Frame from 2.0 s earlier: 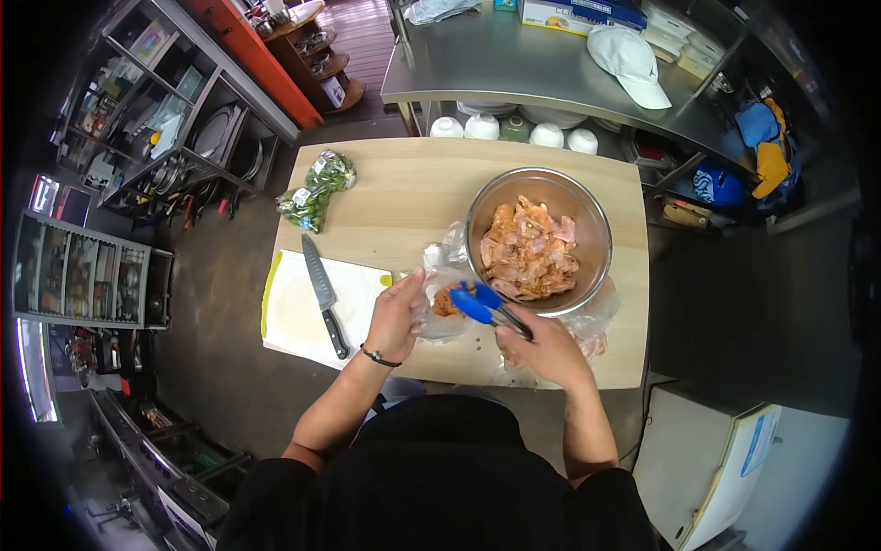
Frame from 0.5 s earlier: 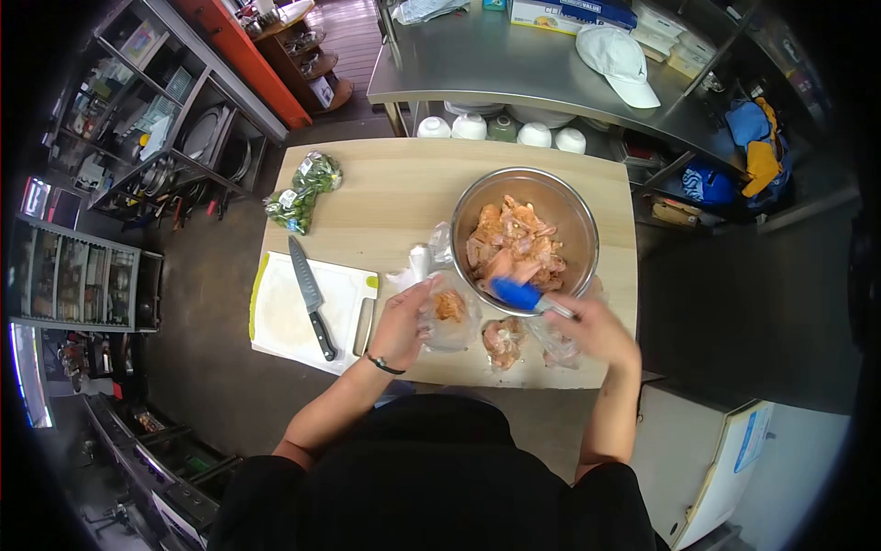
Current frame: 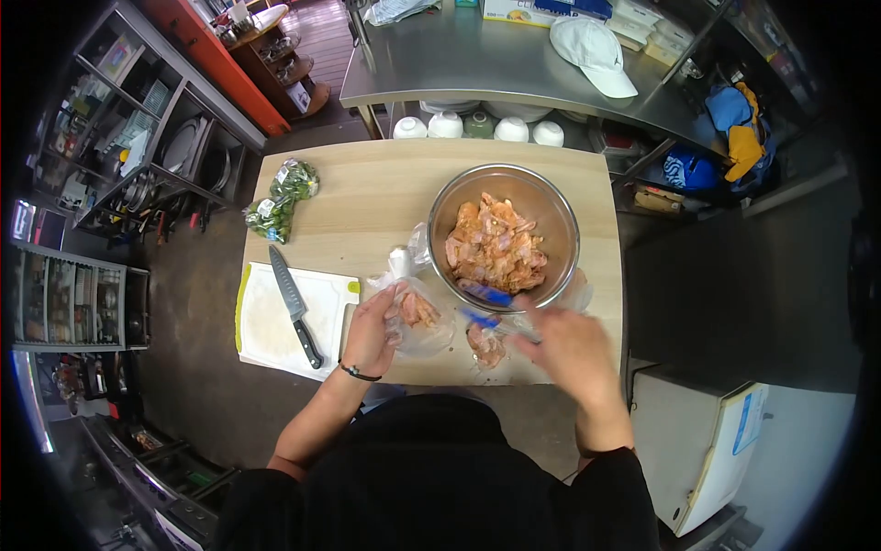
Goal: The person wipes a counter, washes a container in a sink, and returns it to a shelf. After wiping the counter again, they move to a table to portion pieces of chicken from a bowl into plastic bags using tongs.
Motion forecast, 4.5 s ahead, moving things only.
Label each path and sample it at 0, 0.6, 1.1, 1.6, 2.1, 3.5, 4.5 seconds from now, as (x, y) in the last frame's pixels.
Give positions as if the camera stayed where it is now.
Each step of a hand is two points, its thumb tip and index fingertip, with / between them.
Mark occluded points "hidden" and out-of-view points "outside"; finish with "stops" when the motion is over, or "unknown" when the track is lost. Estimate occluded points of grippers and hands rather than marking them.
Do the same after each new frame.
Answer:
blue-tipped tongs: (496, 310) (543, 232) (540, 282) (494, 315) (591, 330) (588, 269) (450, 322)
clear plastic bag: (418, 317) (420, 322) (441, 312) (423, 314) (514, 353) (556, 330) (556, 330)
clear plastic bag: hidden hidden hidden hidden hidden (358, 261) (276, 299)
raw chicken piece: (417, 309) (414, 315) (435, 305) hidden hidden hidden hidden
raw chicken piece: hidden hidden (483, 284) (418, 305) hidden hidden hidden
left hand: (391, 284)/(407, 280) (388, 293)/(405, 288) (411, 278)/(429, 274) (397, 284)/(410, 281) (525, 331)/(536, 318) (360, 271)/(354, 271) (262, 278)/(261, 277)
right hand: (519, 329)/(530, 297) (560, 238)/(559, 230) (560, 296)/(548, 281) (515, 340)/(525, 297) (565, 355)/(583, 334) (561, 301)/(576, 284) (414, 353)/(431, 333)

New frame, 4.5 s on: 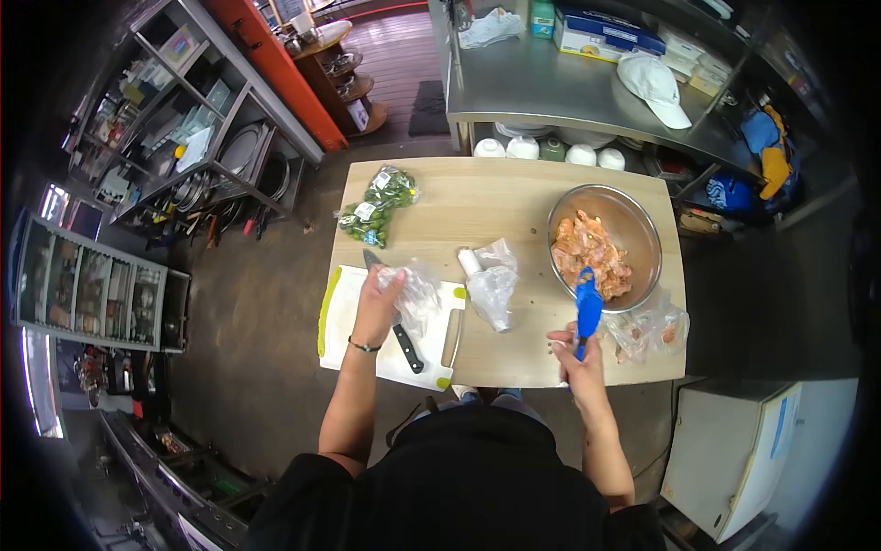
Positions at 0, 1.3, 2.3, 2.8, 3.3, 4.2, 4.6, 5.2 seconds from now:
blue-tipped tongs: (588, 313) (663, 332) (683, 297) (656, 302) (656, 304) (656, 306) (659, 305) (649, 303)
clear plastic bag: (412, 293) (548, 333) (571, 301) (579, 297) (590, 313) (581, 325) (591, 316) (590, 322)
left hand: (399, 271)/(394, 271) (467, 294)/(471, 294) (478, 278)/(471, 264) (579, 324)/(568, 305) (567, 309)/(567, 307) (545, 308)/(554, 304) (559, 302)/(563, 296) (561, 295)/(569, 303)
right hand: (555, 342)/(568, 324) (621, 345)/(641, 322) (649, 303)/(660, 285) (619, 320)/(634, 297) (618, 323)/(631, 301) (626, 323)/(632, 295) (640, 313)/(637, 294) (623, 320)/(622, 301)

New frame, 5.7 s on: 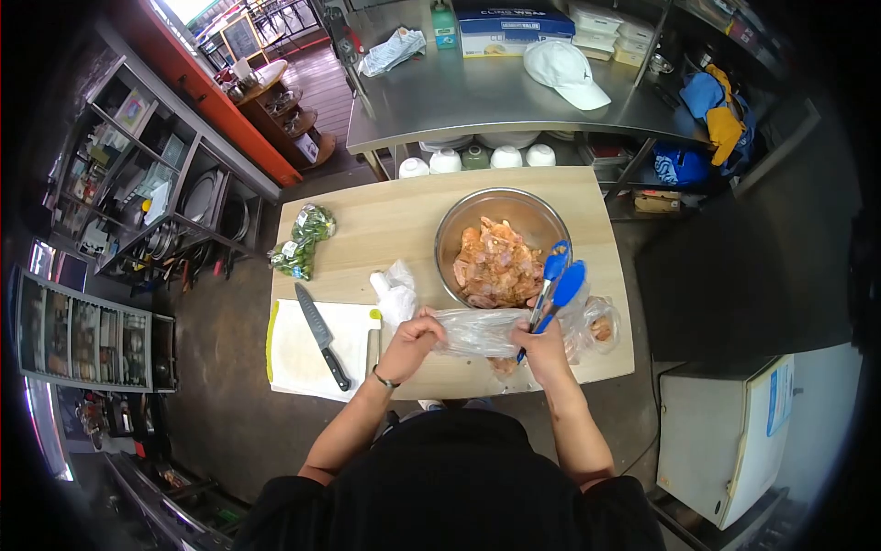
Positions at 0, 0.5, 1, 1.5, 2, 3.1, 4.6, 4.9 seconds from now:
blue-tipped tongs: (552, 298) (562, 264) (493, 257) (494, 245) (533, 247) (471, 310) (522, 245) (511, 281)
clear plastic bag: (479, 332) (451, 307) (409, 297) (401, 300) (441, 284) (456, 286) (426, 329) (426, 326)
raw chicken piece: hidden hidden hidden hidden (496, 246) hidden (426, 331) (426, 331)
raw chicken piece: hidden hidden hidden hidden hidden hidden (476, 244) (460, 282)
left hand: (439, 335)/(442, 322) (448, 330)/(426, 305) (412, 322)/(387, 308) (403, 325)/(376, 302) (448, 308)/(419, 280) (454, 324)/(435, 261) (425, 349)/(406, 311) (425, 349)/(403, 303)
right hand: (512, 329)/(526, 301) (543, 297)/(561, 280) (502, 272)/(511, 244) (503, 254)/(510, 241) (542, 254)/(532, 260) (485, 325)/(490, 301) (534, 249)/(530, 255) (527, 286)/(515, 287)

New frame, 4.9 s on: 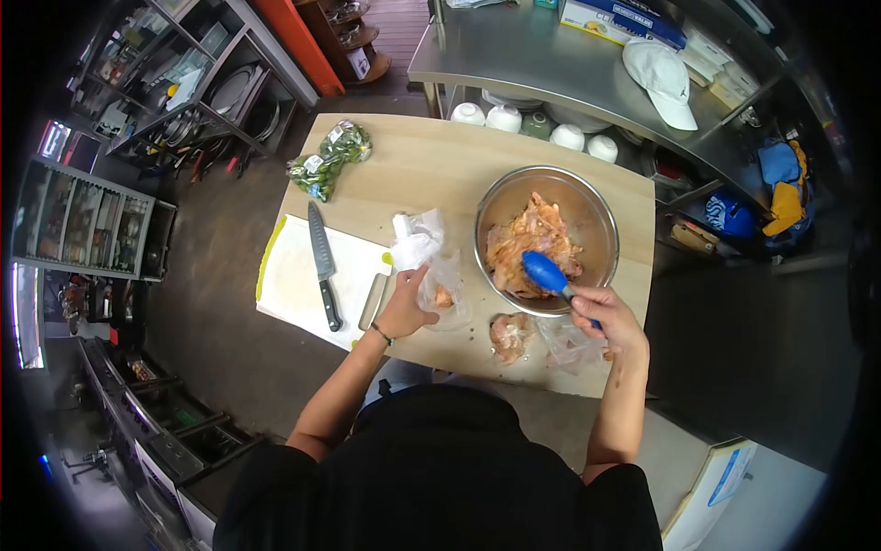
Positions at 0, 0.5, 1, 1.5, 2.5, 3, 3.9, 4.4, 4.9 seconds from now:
blue-tipped tongs: (556, 282) (476, 317) (529, 275) (531, 241) (565, 266) (470, 319) (559, 257) (473, 321) (559, 293)
clear plastic bag: (443, 292) (437, 298) (461, 300) (458, 303) (460, 304) (444, 295) (444, 299) (440, 295) (435, 294)
raw chicken piece: (511, 271) (442, 300) (442, 300) (442, 300) (442, 300) hidden hidden hidden hidden
raw chicken piece: hidden hidden hidden hidden (535, 247) (444, 299) (442, 303) hidden hidden
left hand: (435, 316)/(426, 259) (426, 327)/(425, 270) (441, 323)/(432, 268) (438, 323)/(427, 271) (440, 323)/(428, 269) (436, 320)/(424, 259) (428, 325)/(418, 260) (429, 320)/(419, 254) (416, 314)/(409, 252)
right hand: (573, 295)/(557, 288) (480, 330)/(493, 315) (530, 295)/(549, 279) (536, 254)/(544, 251) (575, 286)/(572, 278) (485, 338)/(499, 319) (569, 263)/(570, 268) (490, 332)/(499, 316) (553, 322)/(576, 296)

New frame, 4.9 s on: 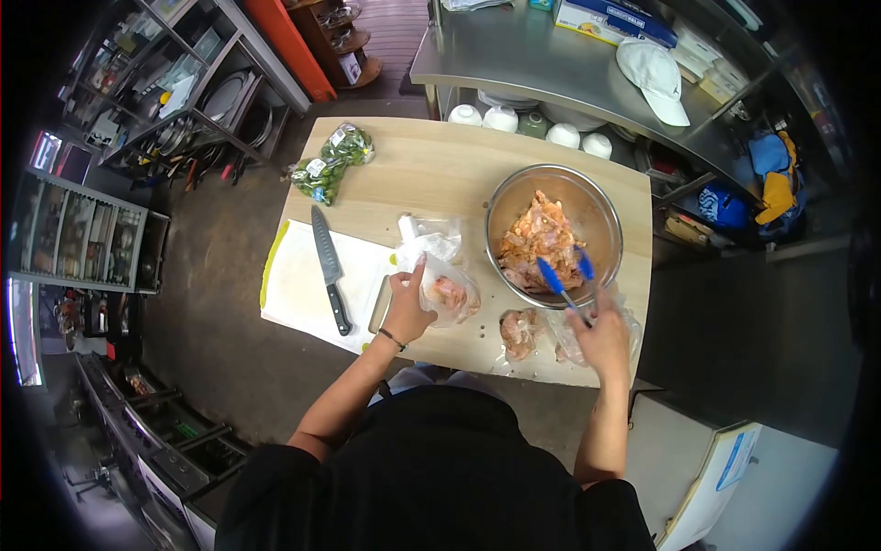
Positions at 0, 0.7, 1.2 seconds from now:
left hand: (430, 313)/(422, 252) (420, 307)/(422, 254) (417, 274)/(412, 262)
right hand: (567, 314)/(588, 288) (477, 316)/(475, 296) (494, 301)/(502, 297)

